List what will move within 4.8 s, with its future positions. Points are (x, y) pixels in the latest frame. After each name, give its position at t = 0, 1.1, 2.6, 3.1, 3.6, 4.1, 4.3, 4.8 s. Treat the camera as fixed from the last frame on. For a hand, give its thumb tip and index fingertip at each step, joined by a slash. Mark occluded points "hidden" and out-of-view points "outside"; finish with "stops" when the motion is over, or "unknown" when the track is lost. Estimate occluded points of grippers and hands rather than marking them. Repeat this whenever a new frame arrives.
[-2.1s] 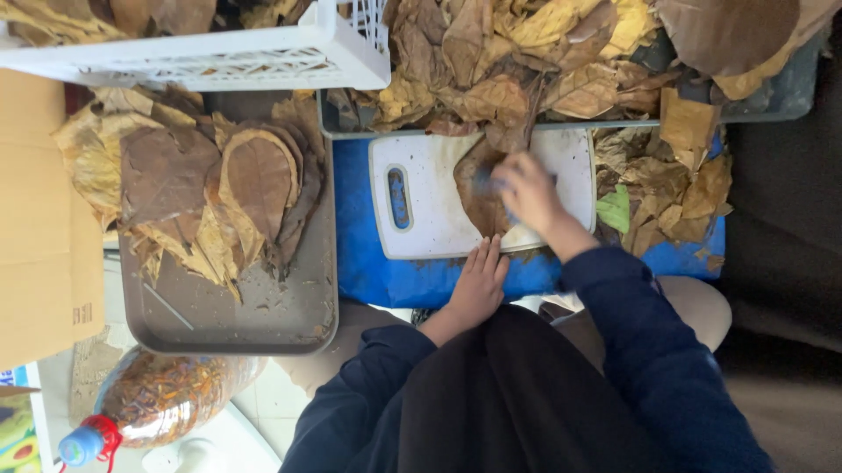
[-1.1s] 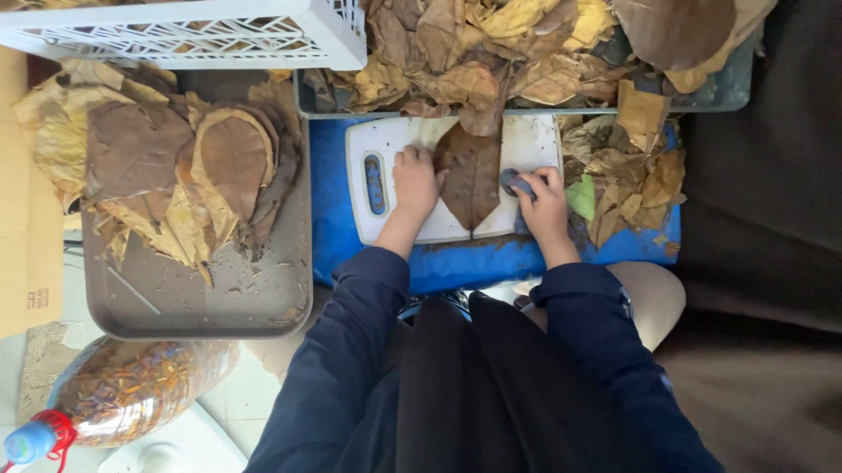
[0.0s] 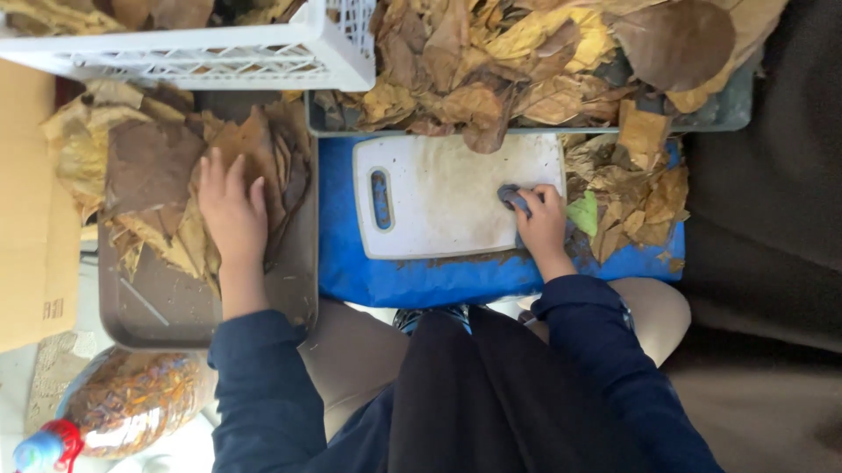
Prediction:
blue-gray wiping cloth: (513, 198) (516, 200) (475, 173) (461, 172) (456, 210) (517, 169) (548, 196) (560, 198)
small oval brown leaf: (675, 43) (695, 40) (457, 189) (455, 186) (463, 178) (465, 176) (462, 176) (479, 196)
left hand: (262, 179)/(244, 155) (646, 42)/(642, 41) (475, 262)/(468, 236) (467, 260)/(470, 235) (463, 257)/(470, 234) (474, 220)/(472, 217) (472, 216)/(471, 215) (449, 218)/(446, 211)
right hand: (516, 199)/(521, 192) (522, 199)/(523, 186) (475, 153)/(479, 155) (462, 175)/(452, 166) (463, 205)/(450, 196) (514, 161)/(520, 151) (547, 189)/(550, 179) (559, 194)/(563, 185)

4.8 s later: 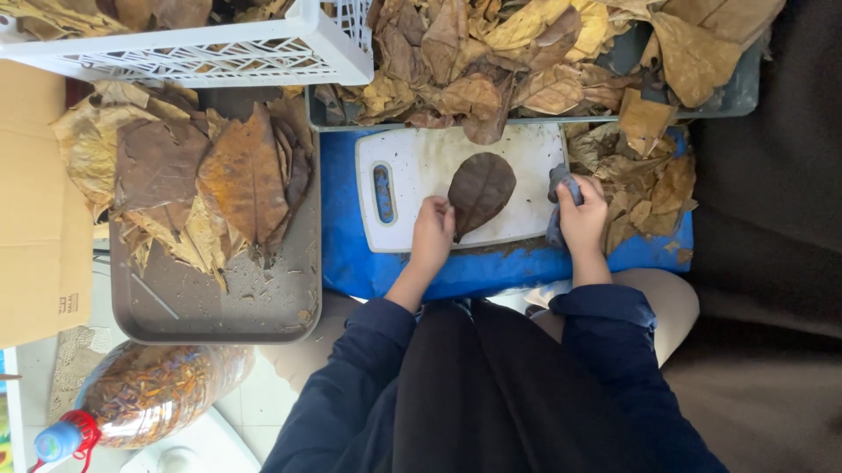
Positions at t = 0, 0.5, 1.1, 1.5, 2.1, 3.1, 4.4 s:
blue-gray wiping cloth: (562, 192) (480, 198) (467, 198) (474, 184) (492, 171) (468, 178) (546, 218)
small oval brown leaf: (480, 191) (472, 194) (473, 179) (469, 180) (471, 180) (468, 179) (482, 179)
left hand: (450, 213)/(448, 207) (472, 267)/(475, 246) (485, 256)/(483, 242) (483, 254)/(482, 242) (479, 253)/(482, 240) (480, 251)/(481, 243) (460, 178)/(447, 171)
right hand: (561, 187)/(565, 178) (487, 200)/(481, 189) (475, 196)/(468, 187) (475, 184)/(470, 177) (474, 138)/(478, 145) (473, 180)/(465, 172) (544, 214)/(548, 204)

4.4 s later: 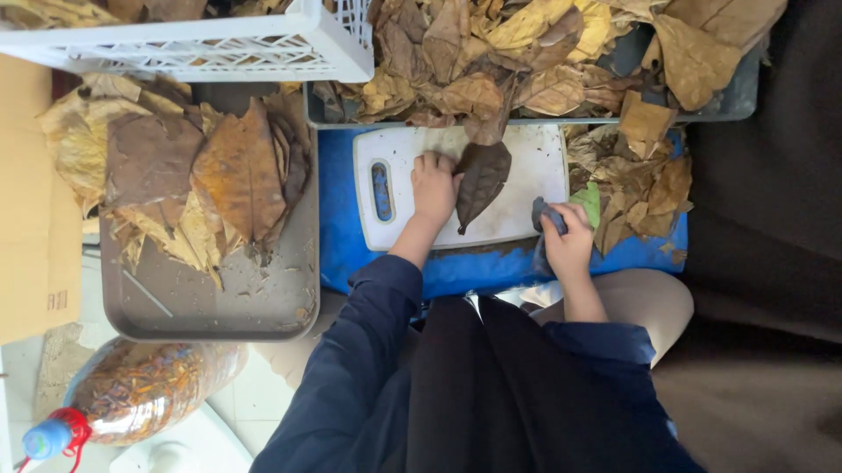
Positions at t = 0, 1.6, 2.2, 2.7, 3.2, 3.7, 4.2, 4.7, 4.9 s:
blue-gray wiping cloth: (546, 219) (522, 199) (523, 198) (523, 198) (525, 198) (526, 209) (557, 207) (520, 198) (474, 215)
small oval brown leaf: (482, 177) (223, 186) stops
broad brown veined leaf: hidden hidden hidden (513, 33) (514, 2) (535, 147) (416, 169) (484, 180) (483, 179)
long folded golden-orange leaf: hidden hidden outside (570, 5) (583, 18) (575, 46) stops
left hand: (461, 177)/(448, 169) outside outside outside (531, 60)/(520, 42) (478, 167)/(479, 162) (414, 225)/(424, 204) (483, 258)/(479, 235) (482, 265)/(480, 242)
right hand: (544, 215)/(548, 205) (528, 208)/(530, 193) (525, 205)/(531, 195) (528, 205)/(531, 194) (529, 205)/(531, 195) (530, 208)/(536, 212) (559, 201)/(564, 195) (522, 204)/(521, 193) (480, 211)/(471, 203)

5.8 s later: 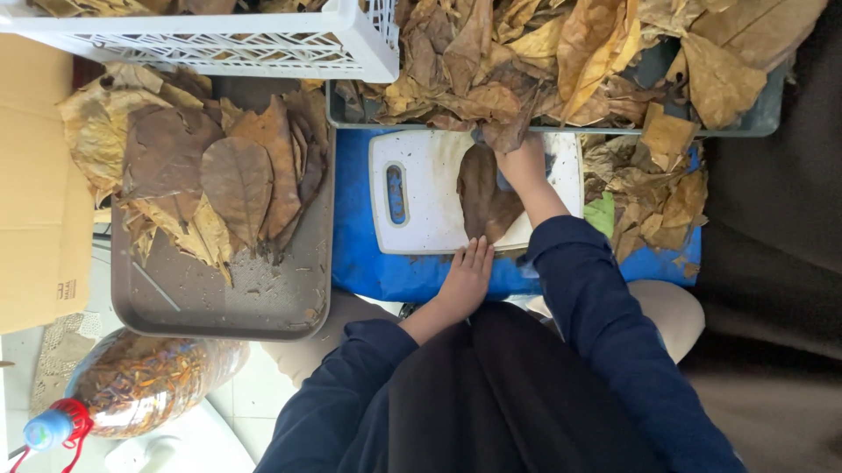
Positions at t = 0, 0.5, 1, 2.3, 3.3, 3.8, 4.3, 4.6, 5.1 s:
blue-gray wiping cloth: (497, 155) (466, 176) (482, 229) (492, 199) (592, 216) (571, 208) (501, 226) (499, 169) (480, 222)
broad brown veined leaf: (487, 194) (489, 195) (496, 181) (491, 188) (551, 199) (514, 194) (507, 193) (489, 199) (491, 185)
left hand: (482, 273)/(492, 247) (483, 275)/(493, 248) (484, 272)/(492, 247) (494, 270)/(494, 247) (500, 227)/(493, 229) (473, 240)/(471, 233) (494, 279)/(493, 252) (494, 284)/(493, 253) (500, 283)/(496, 252)
right hand: (497, 141)/(501, 149) (474, 179)/(461, 169) (491, 225)/(476, 217) (499, 193)/(490, 190) (595, 210)/(601, 204) (573, 203)/(590, 187) (512, 228)/(508, 218) (506, 175)/(504, 164) (488, 220)/(476, 210)

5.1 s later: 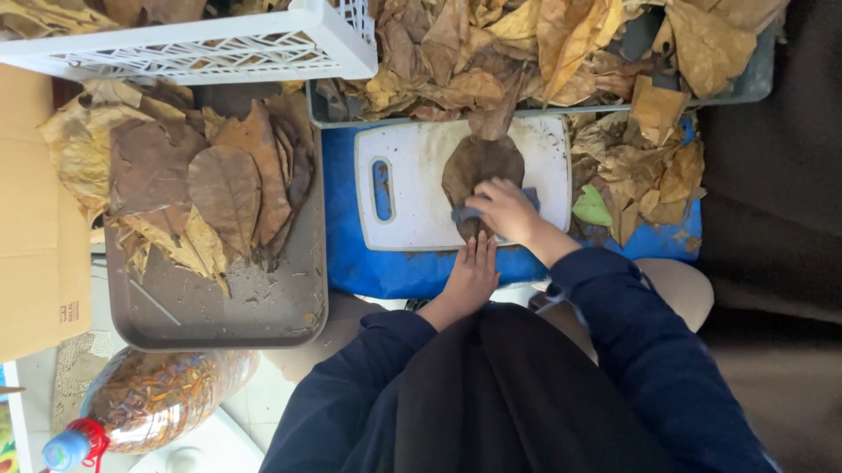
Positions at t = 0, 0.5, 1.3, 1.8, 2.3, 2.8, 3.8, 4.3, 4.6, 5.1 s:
blue-gray wiping cloth: (474, 213) (467, 225) (483, 207) (467, 221) (463, 161) (511, 162) (492, 196) (464, 227) (459, 142) (479, 148)
left hand: (498, 273)/(492, 242) (493, 269)/(492, 243) (486, 263)/(493, 241) stops
right hand: (482, 210)/(468, 201) (476, 219)/(463, 209) (488, 207)/(484, 197) (481, 206)/(467, 195) (470, 167)/(461, 155) (502, 128)/(506, 132) (499, 185)/(499, 184) (477, 221)/(462, 213) (465, 146)/(459, 135) (489, 153)/(490, 147)

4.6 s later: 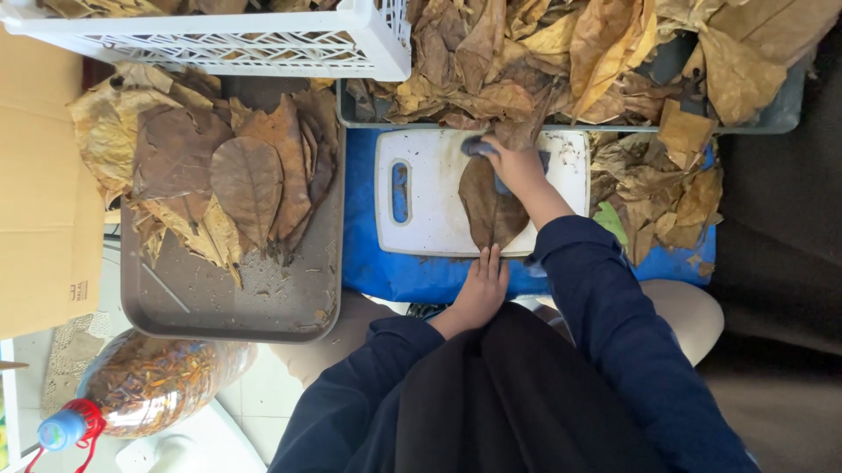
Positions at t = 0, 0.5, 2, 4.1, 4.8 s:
blue-gray wiping cloth: (482, 150) (500, 157) (523, 205) (531, 198) (609, 212)
broad brown veined leaf: (493, 197) (496, 197) (264, 168) (271, 172) (271, 172)
dark brown wrinkled leaf: hidden hidden hidden outside (508, 184)
left hand: (500, 279)/(505, 261) (499, 275)/(505, 259) (304, 205)/(285, 181) outside (481, 220)/(465, 200)
right hand: (486, 154)/(481, 143) (510, 163)/(511, 157) (524, 209)/(528, 203) (531, 205)/(537, 195) (608, 206)/(614, 202)

